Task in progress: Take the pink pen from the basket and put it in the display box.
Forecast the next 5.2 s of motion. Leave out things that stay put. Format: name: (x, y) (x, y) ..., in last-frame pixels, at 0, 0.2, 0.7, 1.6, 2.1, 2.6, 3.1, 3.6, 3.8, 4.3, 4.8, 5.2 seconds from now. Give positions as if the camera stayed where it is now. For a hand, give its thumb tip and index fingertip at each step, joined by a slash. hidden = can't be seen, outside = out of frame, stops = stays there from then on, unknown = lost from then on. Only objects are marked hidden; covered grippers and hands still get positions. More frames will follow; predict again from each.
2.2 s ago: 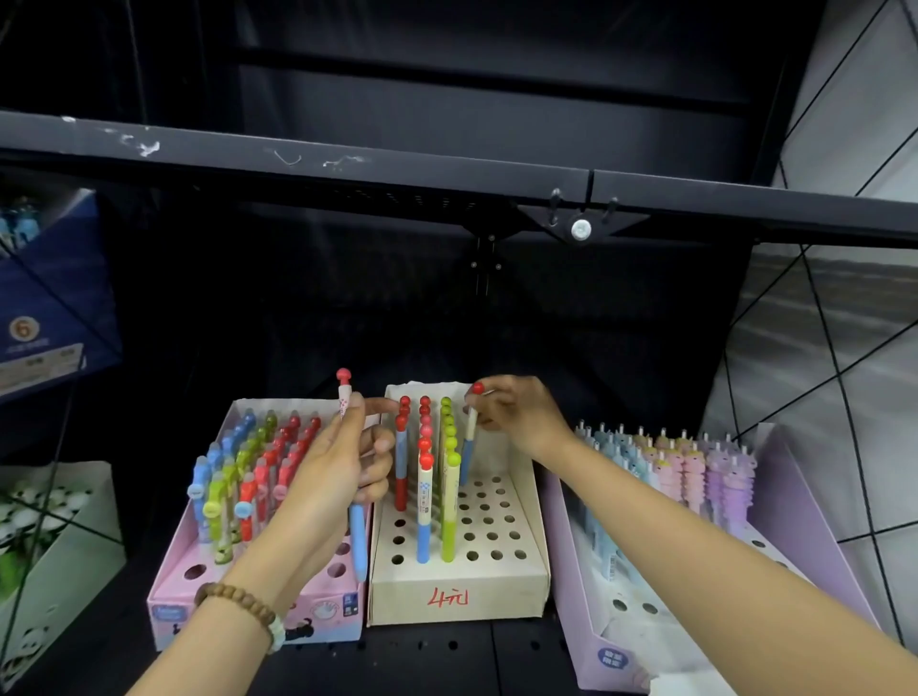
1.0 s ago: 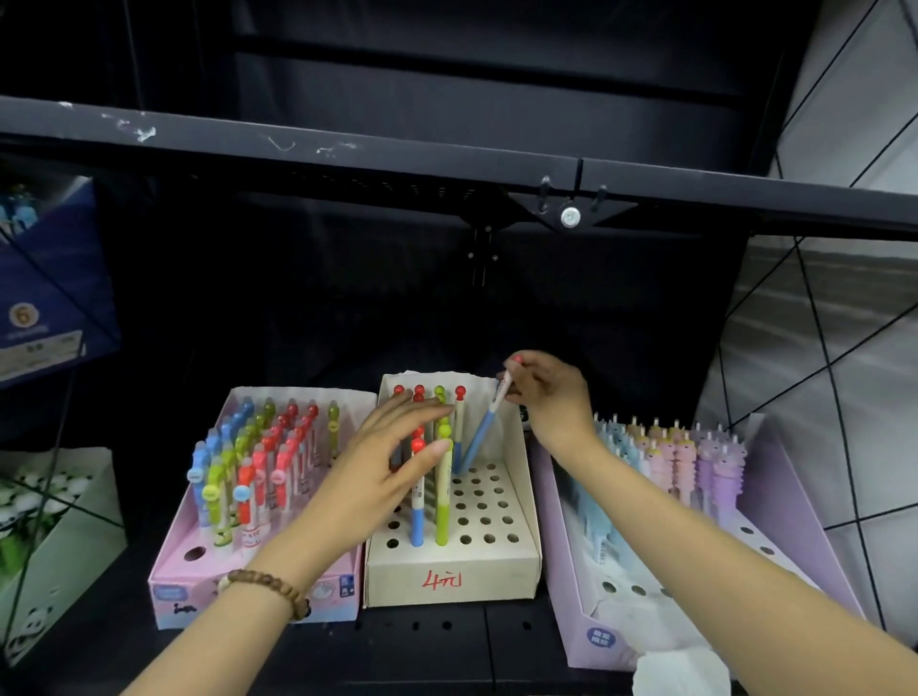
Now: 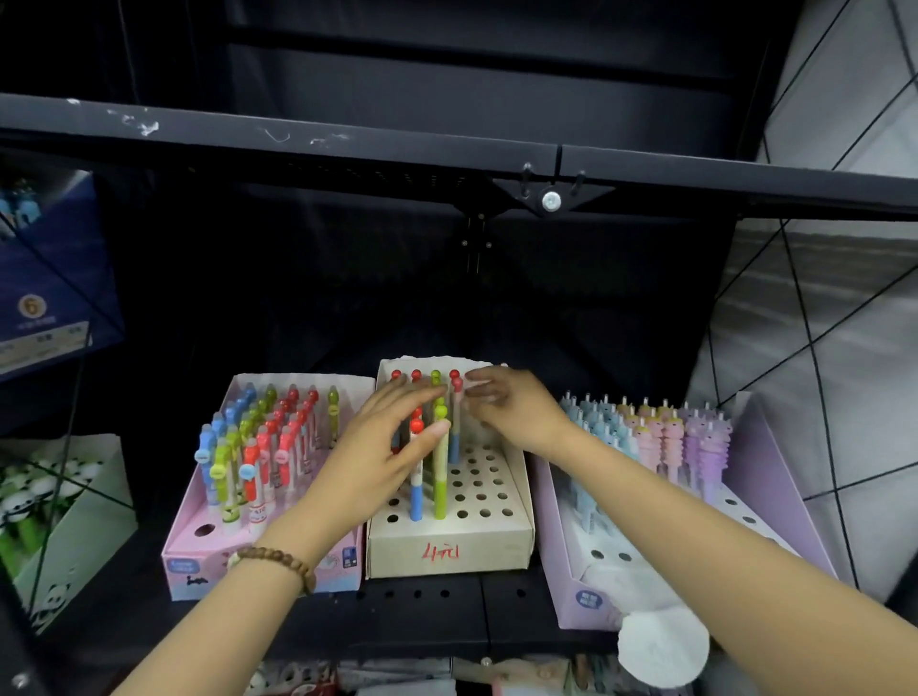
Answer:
left hand: (448, 424)/(451, 378) (516, 542)/(531, 500) outside outside outside outside outside outside outside outside outside outside
right hand: (464, 401)/(460, 380) (561, 489)/(544, 480) outside outside outside outside outside outside outside outside outside outside

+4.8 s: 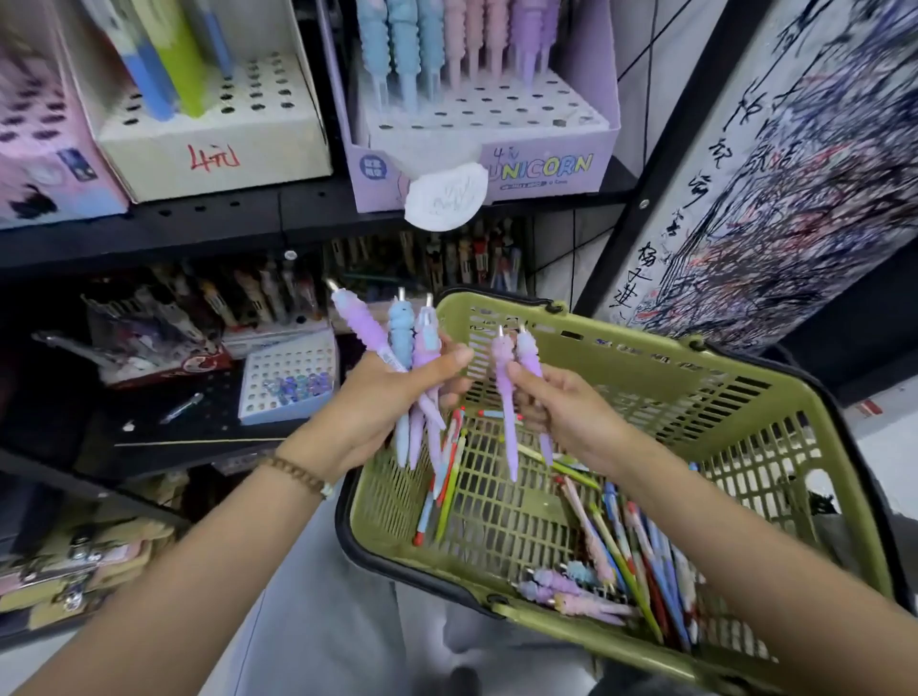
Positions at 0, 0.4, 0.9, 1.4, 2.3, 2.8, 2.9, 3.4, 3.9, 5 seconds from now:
bunch of pastel purple and blue pens: (407, 373) (437, 229) outside (348, 8) (428, 34) (429, 30) (432, 32) (468, 29) (471, 30) (453, 52)
purple unicorn pen: (535, 390) (574, 243) outside (549, 21) outside outside outside hidden hidden hidden
purple unicorn pen: (506, 402) (499, 250) outside outside outside (575, 1) (573, 6) outside hidden hidden
purple unicorn pen: hidden hidden hidden hidden hidden hidden hidden (503, 47) (530, 29) (569, 49)
purple unicorn pen: hidden hidden hidden hidden hidden hidden hidden hidden outside (487, 18)
purple unicorn pen: hidden hidden hidden hidden hidden hidden hidden hidden (457, 2) (439, 29)
light blue unicorn pen: (402, 376) (430, 235) outside (324, 6) (420, 33) (426, 30) (428, 32) (461, 24) (473, 30) (457, 64)
left hand: (465, 354)/(466, 353) (517, 229)/(506, 232) outside/(396, 11) outside/(408, 2) outside/(482, 23) outside/(482, 11) outside/(486, 9) outside outside/(532, 11) outside/(515, 27)
right hand: (503, 366)/(500, 390) (528, 204)/(524, 235) outside (542, 23)/(551, 45) outside outside outside outside outside (573, 16)/(579, 9)

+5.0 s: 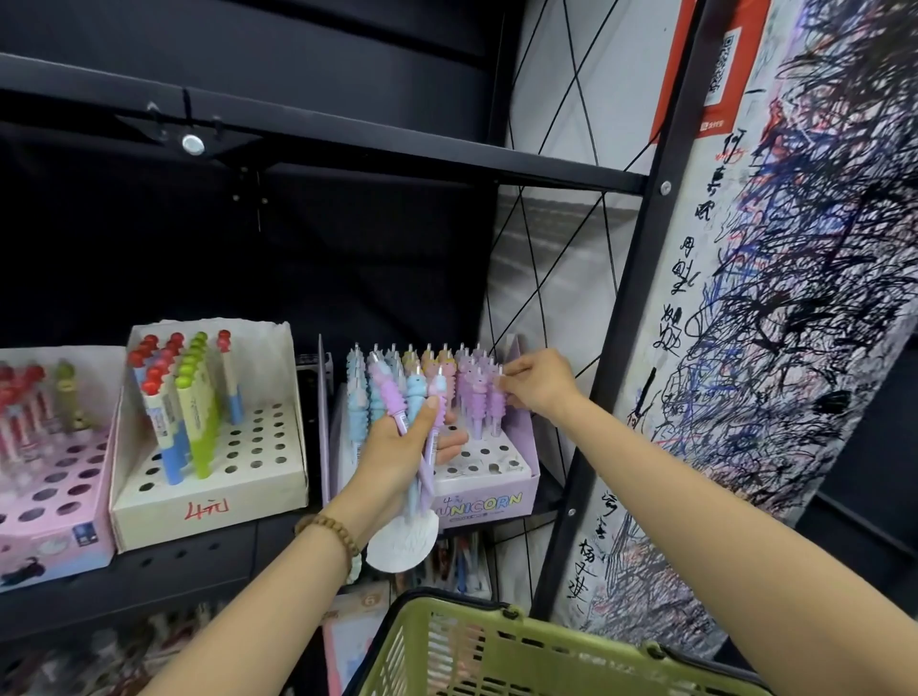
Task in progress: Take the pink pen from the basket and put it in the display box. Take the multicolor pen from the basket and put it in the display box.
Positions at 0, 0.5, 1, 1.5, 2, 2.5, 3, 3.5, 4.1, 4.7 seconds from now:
bunch of pastel purple and blue pens: (412, 431) (411, 423) (395, 442) (408, 431) hidden hidden hidden hidden hidden hidden
purple unicorn pen: (433, 428) (490, 397) (495, 405) (485, 413) (485, 413) (485, 413) hidden hidden hidden hidden
purple unicorn pen: (402, 419) (406, 413) (392, 428) (420, 412) (523, 390) (508, 409) (501, 412) stops
light blue unicorn pen: (415, 438) (419, 435) (400, 447) (403, 441) (428, 444) (409, 432) (392, 438) (423, 409) (403, 417) (403, 417)
left hand: (438, 395)/(455, 413) (437, 388)/(457, 399) (391, 383)/(430, 408) (447, 406)/(429, 402) (437, 398)/(453, 410) (411, 383)/(426, 388) (417, 387)/(409, 387) (376, 461)/(343, 399) (379, 478)/(342, 413) outside
right hand: (496, 385)/(500, 377) (504, 353)/(498, 346) (503, 373)/(504, 362) (488, 365)/(494, 367) (538, 348)/(531, 358) (501, 392)/(507, 398) (411, 360)/(398, 378) (432, 361)/(424, 365) (400, 405)/(406, 385) outside

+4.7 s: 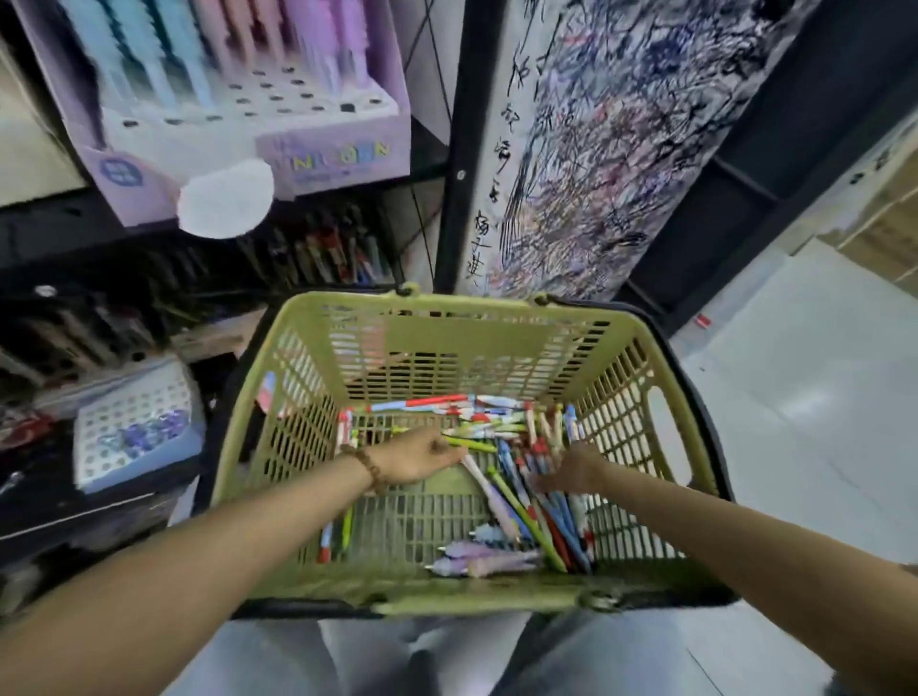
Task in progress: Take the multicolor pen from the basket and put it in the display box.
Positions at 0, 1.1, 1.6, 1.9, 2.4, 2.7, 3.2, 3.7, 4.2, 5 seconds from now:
bunch of red, blue and green pens: (538, 481) (445, 446) (411, 391) (252, 287) outside outside outside outside outside outside
blue and red pen: hidden hidden hidden (300, 288) outside outside outside outside outside hidden
left hand: (468, 448)/(438, 467) (446, 367)/(461, 378) (436, 365)/(441, 371) (281, 238)/(285, 221) outside outside outside outside outside outside
right hand: (529, 483)/(553, 473) (412, 452)/(408, 446) (393, 420)/(383, 420) (250, 221)/(289, 302) outside outside outside outside outside outside

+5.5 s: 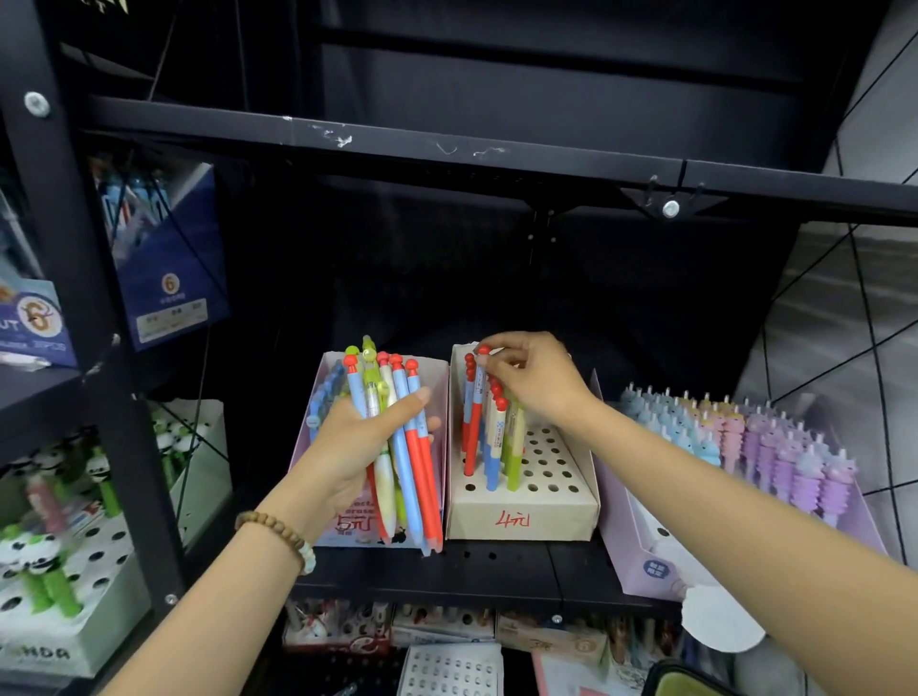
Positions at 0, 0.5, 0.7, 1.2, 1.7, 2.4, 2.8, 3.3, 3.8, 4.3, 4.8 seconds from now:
bunch of red, blue and green pens: (392, 448) (394, 448) (397, 449) (399, 454) (378, 460) (390, 456) (403, 457) (386, 461) (394, 462) (481, 452) (443, 450)
blue and red pen: (426, 456) (426, 453) (429, 454) (453, 426) (482, 409) (476, 417) (468, 440) hidden hidden hidden hidden
blue and red pen: hidden hidden hidden hidden (409, 464) (419, 457) (435, 460) (484, 417) (474, 441) stops
white and blue pen with red top: hidden hidden hidden hidden hidden hidden hidden (411, 470) (421, 467) (521, 465) (572, 400)
white and blue pen with red top: hidden hidden hidden hidden hidden hidden hidden hidden (410, 470) (503, 464) (469, 457)
left hand: (428, 389)/(424, 386) (427, 389)/(424, 384) (435, 393)/(428, 388) (439, 398)/(432, 402) (417, 409)/(417, 407) (426, 404)/(423, 399) (448, 411)/(435, 403) (423, 411)/(423, 411) (431, 404)/(430, 407) (528, 400)/(519, 410) (483, 401)/(489, 413)
right hand: (478, 352)/(475, 342) (479, 355)/(474, 348) (473, 364)/(473, 371) (463, 346)/(454, 353) (492, 337)/(490, 333) (479, 357)/(481, 353) (437, 371)/(427, 374) (491, 355)/(490, 348) (473, 397)/(474, 380) (519, 372)/(504, 373) (594, 337)/(589, 336)

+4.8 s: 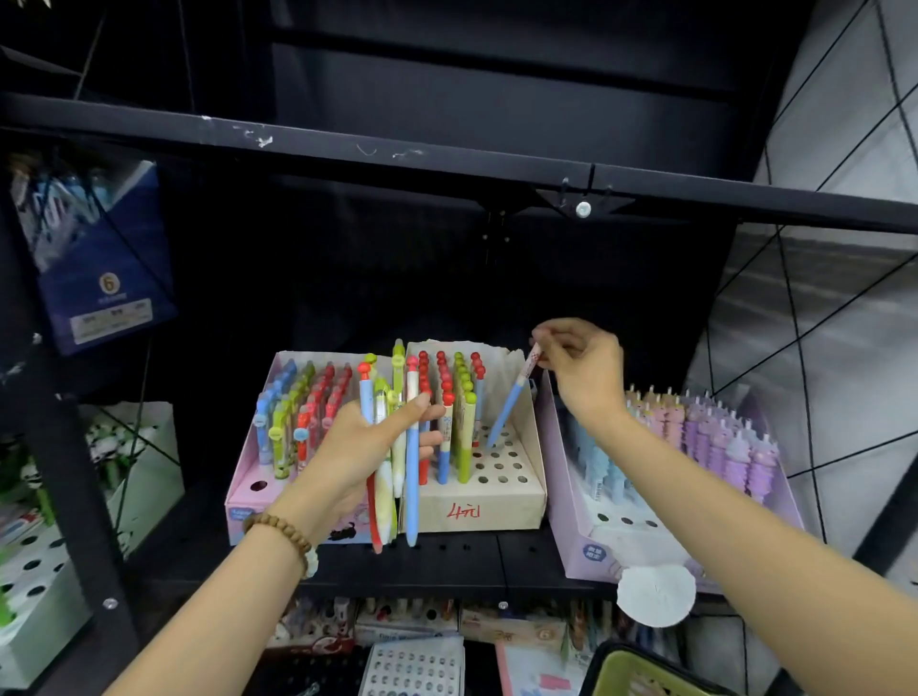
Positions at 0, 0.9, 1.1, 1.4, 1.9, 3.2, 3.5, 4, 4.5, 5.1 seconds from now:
bunch of red, blue and green pens: (389, 445) (403, 450) (423, 457) (410, 452) (379, 455) (212, 459) (231, 433) (252, 446) (295, 449) (240, 455)
white and blue pen with red top: (514, 393) (482, 415) (482, 415) (482, 415) (482, 415) hidden hidden hidden hidden hidden
white and blue pen with red top: (412, 451) (427, 451) (447, 461) (489, 411) (499, 410) (472, 435) stops
green and white pen: hidden (411, 421) (431, 427) (426, 418) (394, 427) (387, 371) (371, 386) (364, 403) (356, 403) (344, 403)
green and white pen: hidden hidden hidden hidden hidden (226, 474) (249, 442) (265, 445) (310, 452) (380, 378)
left hand: (427, 396)/(435, 407) (439, 396)/(448, 406) (461, 403)/(469, 411) (454, 396)/(462, 407) (411, 395)/(425, 418) (242, 374)/(261, 397) (251, 349)/(271, 372) (265, 361)/(267, 393) (326, 357)/(351, 393) (248, 367)/(283, 389)
right hand: (537, 333)/(534, 331) (502, 360)/(487, 356) (483, 365)/(464, 381) (515, 353)/(499, 359) (505, 374)/(496, 380) (380, 327)/(382, 319) (365, 351)/(369, 343) (362, 368)/(366, 370) (320, 364)/(310, 381) (398, 316)/(387, 317)

